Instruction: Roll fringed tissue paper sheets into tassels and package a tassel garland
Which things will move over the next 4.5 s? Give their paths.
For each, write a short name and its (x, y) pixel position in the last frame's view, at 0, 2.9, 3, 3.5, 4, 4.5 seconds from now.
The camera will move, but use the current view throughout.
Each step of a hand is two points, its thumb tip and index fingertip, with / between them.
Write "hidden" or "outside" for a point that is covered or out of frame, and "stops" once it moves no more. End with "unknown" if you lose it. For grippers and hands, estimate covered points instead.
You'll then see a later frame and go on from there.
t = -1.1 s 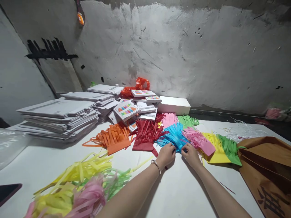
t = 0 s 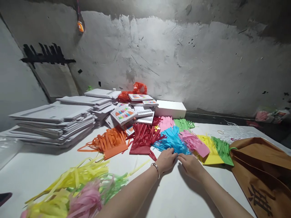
blue fringed tissue paper sheet: (173, 143) outside outside outside outside outside
left hand: (177, 160)/(176, 157) outside outside outside outside outside
right hand: (179, 163)/(178, 158) outside outside unknown

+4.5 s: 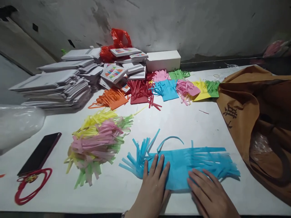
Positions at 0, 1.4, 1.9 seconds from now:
blue fringed tissue paper sheet: (179, 168) (178, 168) (173, 169)
left hand: (161, 184)/(171, 163) (171, 182)/(176, 181) (159, 157)/(154, 144)
right hand: (200, 191)/(192, 182) (184, 183)/(180, 179) (187, 185)/(176, 180)

